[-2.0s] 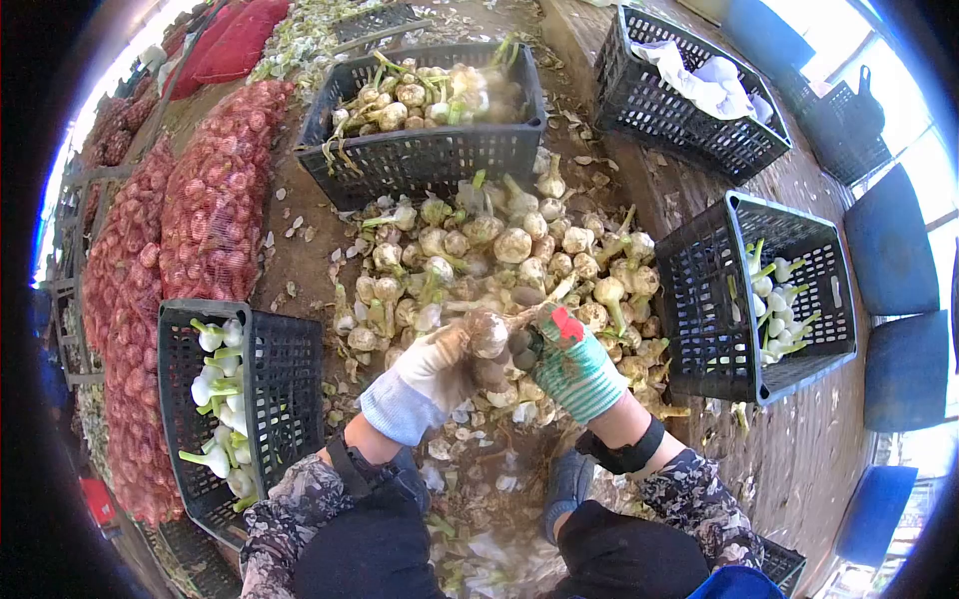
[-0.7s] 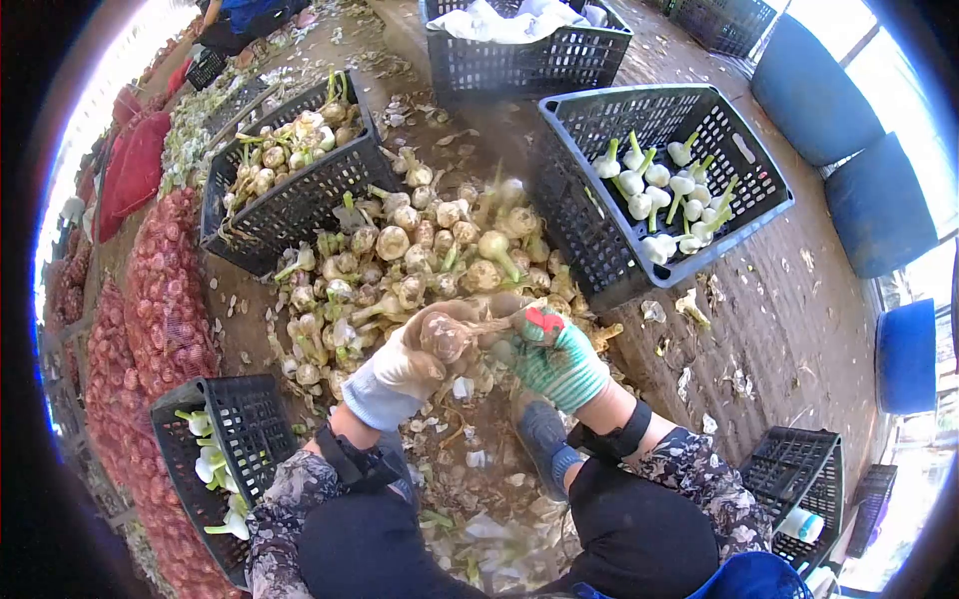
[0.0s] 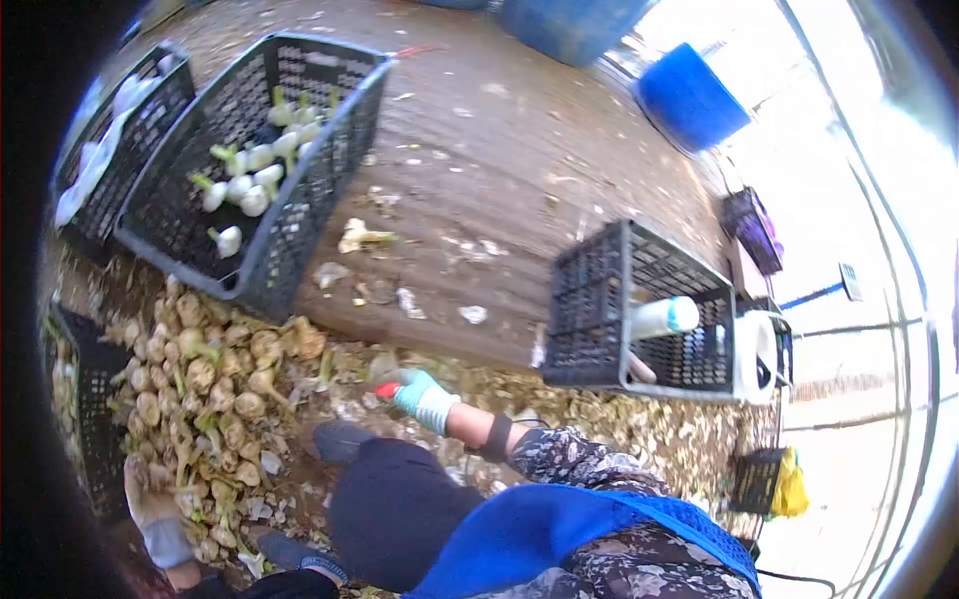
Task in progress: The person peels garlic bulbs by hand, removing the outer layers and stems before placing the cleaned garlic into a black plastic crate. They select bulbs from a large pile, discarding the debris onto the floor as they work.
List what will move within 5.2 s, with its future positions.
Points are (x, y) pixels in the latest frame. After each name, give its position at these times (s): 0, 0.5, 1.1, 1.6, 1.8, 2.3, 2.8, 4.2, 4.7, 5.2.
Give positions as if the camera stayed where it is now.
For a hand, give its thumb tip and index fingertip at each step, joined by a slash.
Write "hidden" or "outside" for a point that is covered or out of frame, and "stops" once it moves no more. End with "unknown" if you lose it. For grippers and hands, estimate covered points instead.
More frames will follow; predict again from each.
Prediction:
small purplish garlic bulb: (147, 475) (136, 543) (162, 566) (167, 550) (163, 541) (190, 517) (182, 525) (180, 520) (173, 517) (168, 499)
steel cleaver: (641, 368) (641, 368) (439, 456) (173, 501) (172, 564) (187, 557) (193, 546) (168, 487) (210, 474) (425, 331)
left hand: (141, 477)/(139, 448) (139, 542)/(132, 519) (185, 571)/(163, 549) (186, 554)/(166, 528) (180, 548)/(166, 527) (198, 536)/(196, 512) (207, 540)/(198, 525) (176, 514)/(182, 507) (171, 511)/(163, 508) (169, 506)/(158, 479)
right hand: (384, 393)/(378, 386) (628, 354)/(634, 333) (676, 360)/(674, 355) (225, 489)/(194, 460) (200, 533)/(178, 517) (212, 523)/(199, 509) (213, 511)/(203, 496) (212, 500)/(218, 480) (249, 487)/(249, 460) (427, 360)/(435, 344)

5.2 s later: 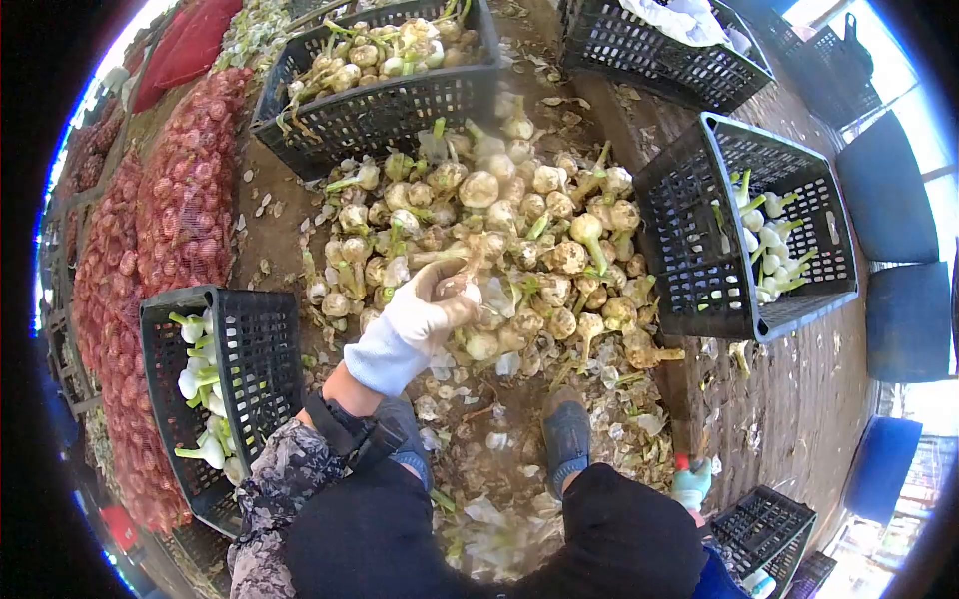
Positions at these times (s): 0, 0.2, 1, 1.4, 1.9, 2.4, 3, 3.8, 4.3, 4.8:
small purplish garlic bulb: (458, 294) (471, 301) (466, 317) (484, 323) (489, 310) (487, 306) (466, 312) (450, 322) (446, 334) (484, 343)
steel cleaver: (703, 446) (737, 414) stops
left hand: (466, 308)/(463, 262) (492, 334)/(481, 267) (475, 353)/(464, 282) (488, 353)/(491, 288) (482, 306)/(489, 274) (490, 311)/(496, 274) (486, 338)/(462, 269) (429, 289)/(452, 285) (446, 307)/(464, 307) (437, 281)/(474, 305)
right hand: (678, 459)/(692, 457) (702, 433)/(722, 428) (498, 304)/(485, 294) (507, 330)/(501, 305) (515, 320)/(515, 295) (548, 318)/(535, 306) (501, 368)/(512, 294) (534, 319)/(524, 308) (478, 335)/(471, 335) (480, 360)/(482, 308)

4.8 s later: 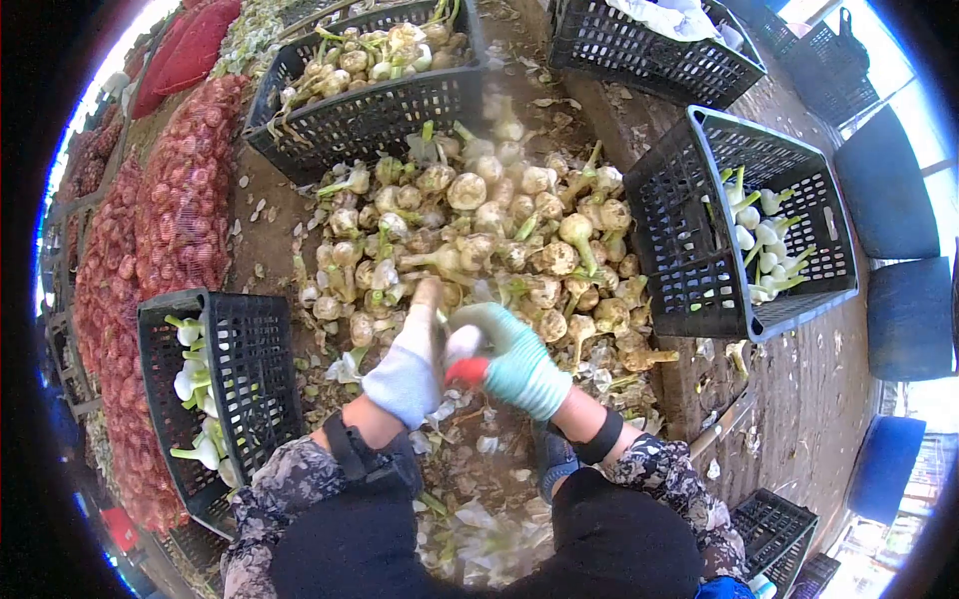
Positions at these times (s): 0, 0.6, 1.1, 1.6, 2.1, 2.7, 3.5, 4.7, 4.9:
garlic bulb with yellowish stem: hidden hidden (475, 310) (472, 317) (458, 309) (464, 295) (460, 321) (395, 316) (413, 334)
left hand: (417, 283)/(456, 307) (451, 304)/(473, 315) (492, 340)/(474, 280) (491, 354)/(469, 281) (412, 276)/(458, 289) (465, 337)/(467, 279) (467, 351)/(458, 288) (394, 278)/(414, 295) (411, 279)/(431, 299)
right hand: (458, 361)/(462, 309) (546, 272)/(571, 240) (504, 299)/(501, 288) (501, 318)/(494, 296) (485, 328)/(485, 296) (504, 320)/(495, 323) (508, 316)/(502, 308) (445, 438)/(426, 416) (454, 354)/(457, 297)

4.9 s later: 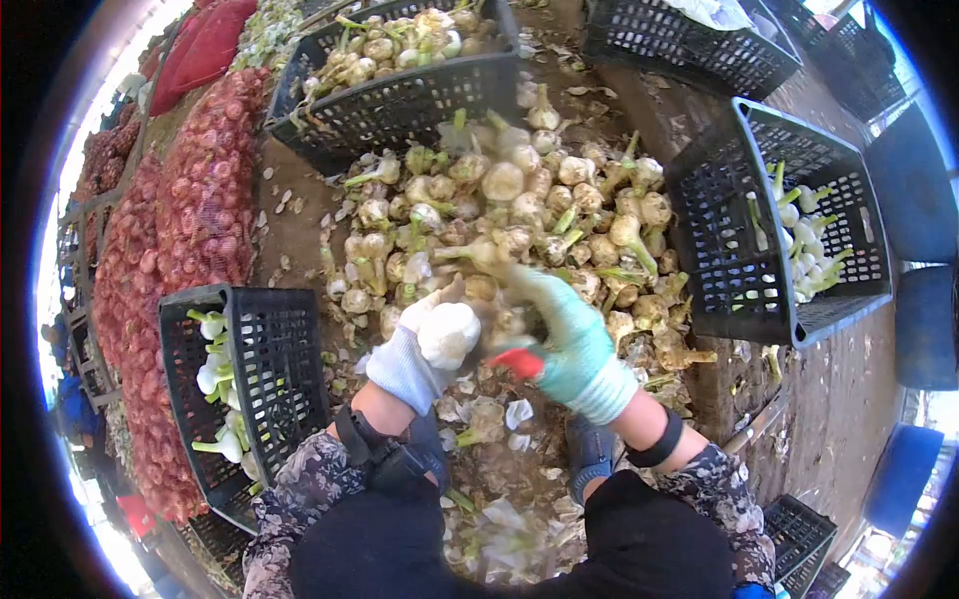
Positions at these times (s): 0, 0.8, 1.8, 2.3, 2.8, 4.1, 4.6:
garlic bulb with thick green stem: (625, 231) (544, 279) (492, 323) (505, 334) (493, 346) (449, 340) (518, 350)
left hand: (447, 275)/(468, 296) (457, 284)/(481, 285) (475, 296)/(498, 286) (490, 338)/(521, 306) (506, 386)/(506, 302) (431, 288)/(470, 296) (485, 295)/(523, 311)
right hand: (494, 356)/(498, 296) (588, 312)/(583, 278) (522, 346)/(520, 314) (568, 344)/(550, 340) (538, 374)/(541, 328) (513, 368)/(519, 293) (538, 350)/(510, 316)

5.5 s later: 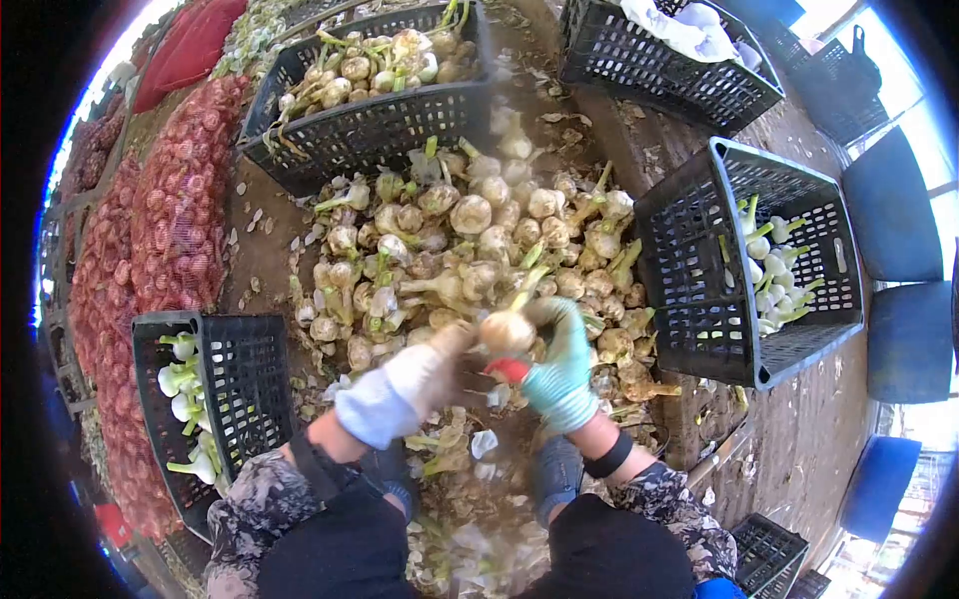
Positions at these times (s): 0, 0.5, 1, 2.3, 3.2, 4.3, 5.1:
garlic bulb with slim green stem: (506, 331) (470, 342) (470, 357) (465, 365) (448, 366) (463, 391) hidden
left hand: (454, 336)/(478, 332) (488, 381)/(464, 309) (473, 359)/(469, 320) (474, 401)/(472, 332) (442, 345)/(459, 326) (440, 332)/(467, 327) (452, 356)/(477, 362)
right hand: (499, 356)/(535, 307) (492, 350)/(495, 325) (498, 366)/(496, 341) (487, 380)/(491, 348) (485, 370)/(491, 355) (468, 421)/(478, 339) (599, 327)/(588, 311)

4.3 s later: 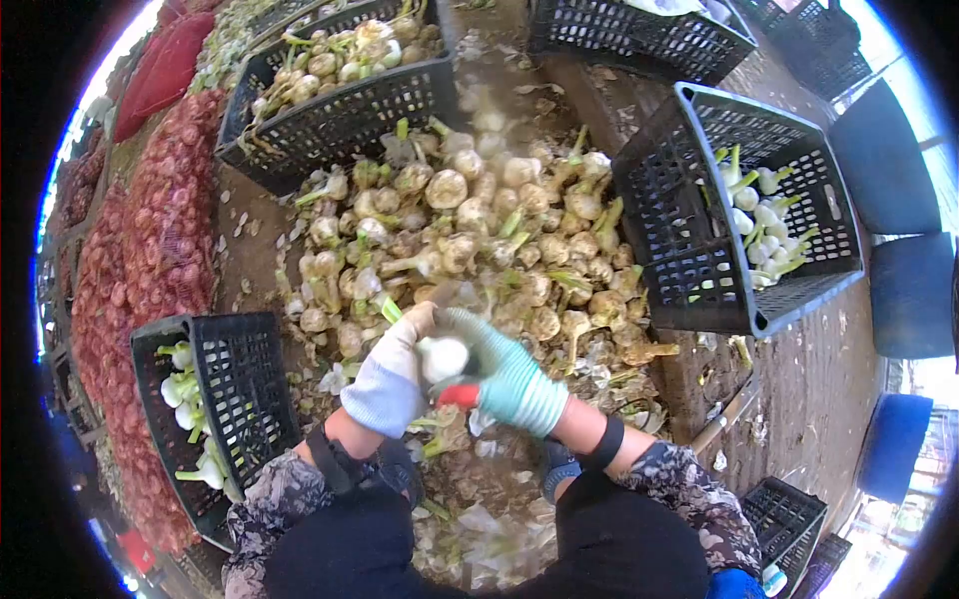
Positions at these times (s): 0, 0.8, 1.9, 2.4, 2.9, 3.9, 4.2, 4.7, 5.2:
left hand: (413, 301)/(443, 295) (430, 326)/(457, 331) (486, 363)/(461, 293) (485, 378)/(469, 305) (481, 368)/(468, 297) (443, 324)/(459, 301) (434, 321)/(461, 304) (425, 307)/(457, 306) (478, 355)/(454, 293)
right hand: (446, 388)/(452, 304) (583, 287)/(570, 272) (487, 325)/(480, 321) (496, 320)/(478, 318) (485, 333)/(478, 322) (487, 340)/(481, 325) (493, 349)/(483, 328) (478, 344)/(476, 326) (484, 341)/(482, 322)

